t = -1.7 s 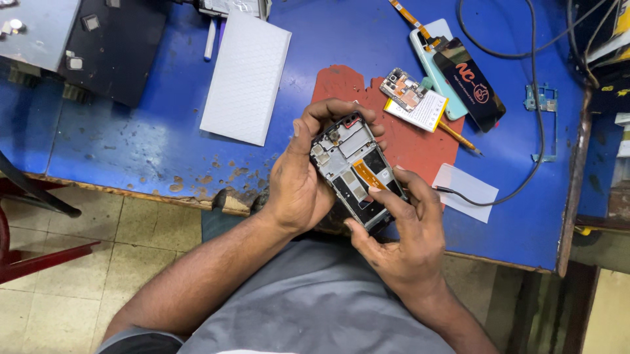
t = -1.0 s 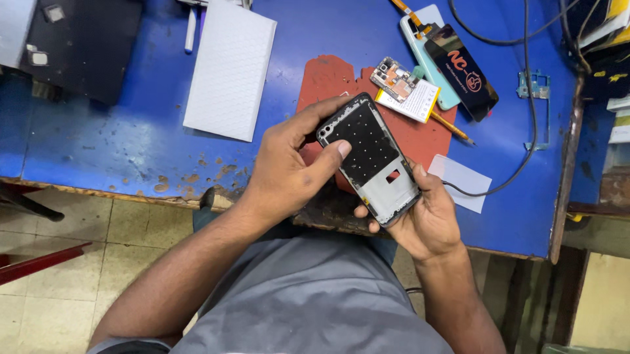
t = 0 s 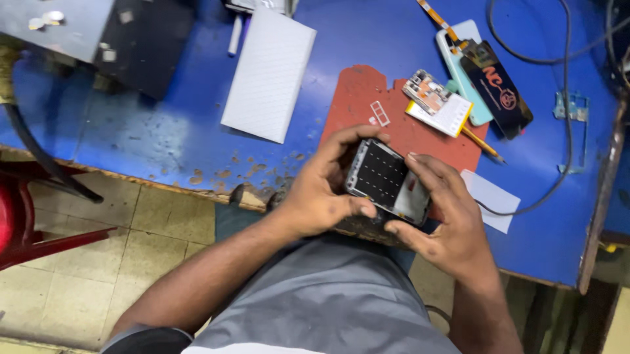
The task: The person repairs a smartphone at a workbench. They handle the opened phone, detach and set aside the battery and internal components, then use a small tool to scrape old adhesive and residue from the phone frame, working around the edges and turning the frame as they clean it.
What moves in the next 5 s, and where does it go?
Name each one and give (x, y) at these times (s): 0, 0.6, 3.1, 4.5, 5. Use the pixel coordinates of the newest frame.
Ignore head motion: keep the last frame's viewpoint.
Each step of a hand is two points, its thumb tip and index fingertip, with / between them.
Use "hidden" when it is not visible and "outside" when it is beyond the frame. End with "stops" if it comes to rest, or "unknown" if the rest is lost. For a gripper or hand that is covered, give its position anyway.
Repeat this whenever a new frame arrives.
black and silver phone frame: (391, 183) (532, 149) (388, 177) (394, 167) (392, 163)
white padded sleeve: (269, 76) (275, 73) (387, 173) stops
left hand: (374, 214)/(375, 129) (262, 107)/(219, 39) (162, 49)/(156, 24) (349, 192)/(359, 116) (346, 190)/(357, 115)
right hand: (391, 226)/(415, 161) (559, 189)/(507, 145) (410, 212)/(426, 201) (364, 172)/(366, 162) (360, 175)/(364, 167)

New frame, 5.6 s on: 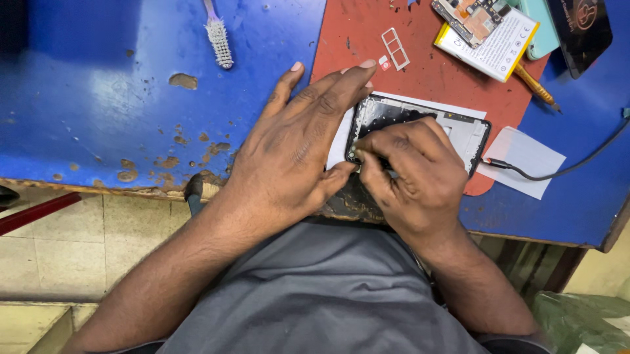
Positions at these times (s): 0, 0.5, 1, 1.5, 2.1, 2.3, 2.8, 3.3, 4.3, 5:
small dark-handled scraping tool: (379, 162) (377, 166) (378, 158) (380, 157) (385, 150) (381, 148) (398, 131) (395, 118) (390, 123) (387, 131)
left hand: (349, 169)/(365, 67) (348, 169)/(365, 69) (349, 168)/(365, 70) (351, 169)/(364, 70) (354, 169)/(367, 65) (352, 170)/(367, 68) (354, 171)/(365, 54) (355, 169)/(358, 41) (351, 167)/(358, 47) (351, 169)/(358, 49)
right hand: (364, 151)/(369, 142) (362, 156)/(367, 147) (365, 147)/(370, 142) (366, 145)/(371, 138) (372, 142)/(376, 133) (368, 141)/(371, 132) (378, 121)/(381, 109) (378, 108)/(383, 97) (374, 113)/(378, 101) (370, 122)/(376, 110)

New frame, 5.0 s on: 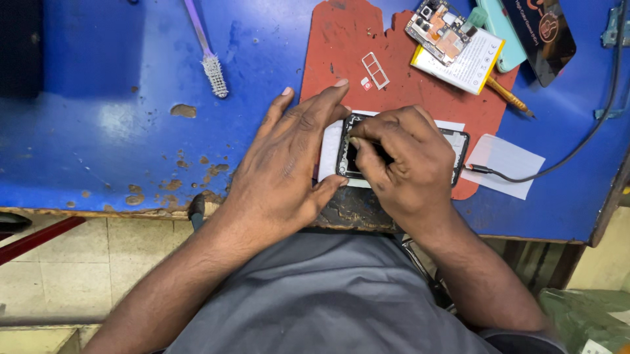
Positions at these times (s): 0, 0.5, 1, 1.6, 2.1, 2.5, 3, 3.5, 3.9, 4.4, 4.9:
small dark-handled scraping tool: (374, 148) (372, 155) (371, 157) (382, 166) (368, 181) (368, 180) (387, 173) (378, 146) (372, 149) (371, 140) (369, 144)
left hand: (343, 184)/(341, 81) (343, 183)/(342, 82) (342, 183)/(344, 79) (344, 184)/(346, 85) (343, 183)/(345, 87) (343, 183)/(345, 87) (345, 187)/(348, 90) (348, 196)/(348, 123) (345, 195)/(348, 177) (346, 192)/(342, 183) (348, 191)/(336, 188)
right hand: (359, 140)/(363, 129) (358, 150)/(358, 139) (357, 151)/(358, 140) (364, 159)/(368, 149) (352, 172)/(353, 164) (352, 173)/(353, 164) (366, 168)/(369, 157) (364, 138)/(365, 128) (353, 140)/(359, 132) (354, 130)/(360, 125) (353, 136)/(359, 128)

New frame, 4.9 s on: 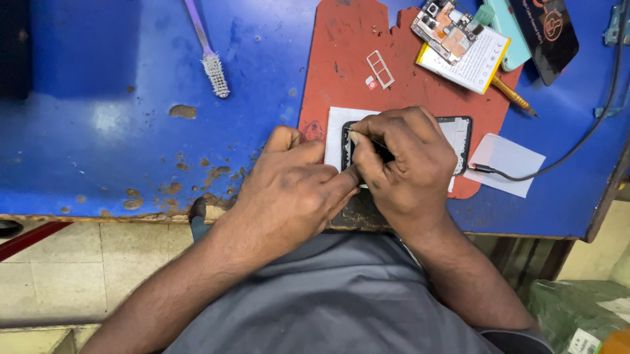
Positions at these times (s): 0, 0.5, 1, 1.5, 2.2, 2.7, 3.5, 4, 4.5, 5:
black and silver phone frame: (407, 148) (407, 149) (408, 154) (401, 154) (404, 165) (403, 158) stops
small dark-handled scraping tool: (375, 145) (375, 146) (489, 161) (490, 175) (438, 122) (431, 113) (431, 113) (430, 114) (432, 116) (427, 125)
left hand: (353, 191)/(342, 189) (352, 192)/(340, 190) (355, 200)/(357, 175) (364, 212)/(359, 156) (374, 236)/(391, 166) (374, 231)/(388, 160) (367, 230)/(385, 163) (363, 229)/(386, 162) stops
right hand: (359, 136)/(365, 128) (358, 134)/(366, 132) (464, 136)/(470, 141) (462, 160)/(477, 153) (421, 110)/(428, 101) (417, 99)/(422, 93) (417, 99)/(422, 93) (416, 100)/(422, 96) (418, 102)/(423, 95) (411, 108)/(416, 103)

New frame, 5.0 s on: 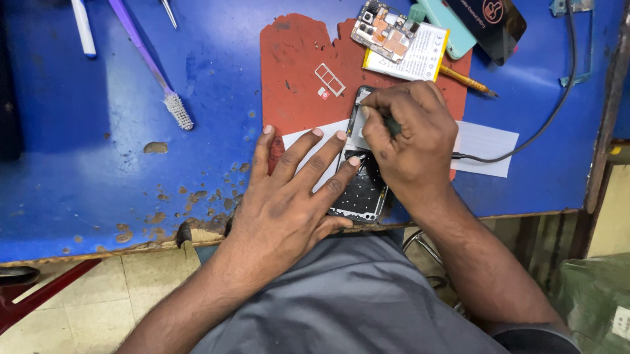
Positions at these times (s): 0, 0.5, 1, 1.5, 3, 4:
small dark-handled scraping tool: (387, 122) (385, 127) (381, 136) (376, 146) (377, 146) (371, 164)
left hand: (344, 229)/(352, 163) (344, 228)/(352, 162) (343, 227)/(352, 161) (344, 226)/(350, 162) (344, 228)/(351, 163) (346, 228)/(331, 149)
right hand: (370, 109)/(372, 103) (369, 116)/(372, 110) (364, 125)/(369, 118) (361, 133)/(365, 126) (362, 136)/(365, 130) (356, 154)/(359, 145)

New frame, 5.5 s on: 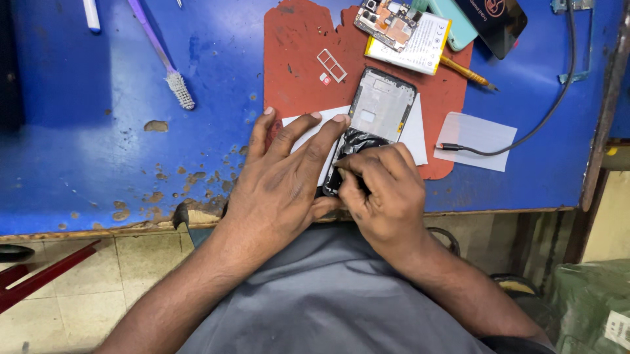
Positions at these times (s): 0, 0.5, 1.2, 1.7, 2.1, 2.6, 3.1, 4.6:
black and silver phone frame: (369, 137) (369, 136) (371, 137) (371, 139) (368, 141) (305, 153) (199, 178) (337, 152)
white padded sleeve: (354, 142) (354, 142) (354, 142) (354, 142) (354, 142) (354, 142) (366, 154) (562, 85)
small dark-handled scraping tool: (356, 178) (350, 198) (348, 204) (400, 185) (400, 182) (445, 159) hidden (388, 113)
left hand: (339, 207)/(337, 119) (337, 201)/(336, 120) (330, 203)/(336, 121) (332, 210)/(336, 124) (350, 226)/(341, 136) (299, 196)/(254, 132) (229, 227)/(55, 160) (356, 105)/(357, 72)
right hand: (345, 171)/(344, 162) (338, 184)/(340, 176) (336, 194)/(336, 186) (379, 177)/(382, 171) (390, 183)/(389, 175) (424, 153)/(435, 143) (361, 185)/(342, 124) (374, 106)/(375, 96)

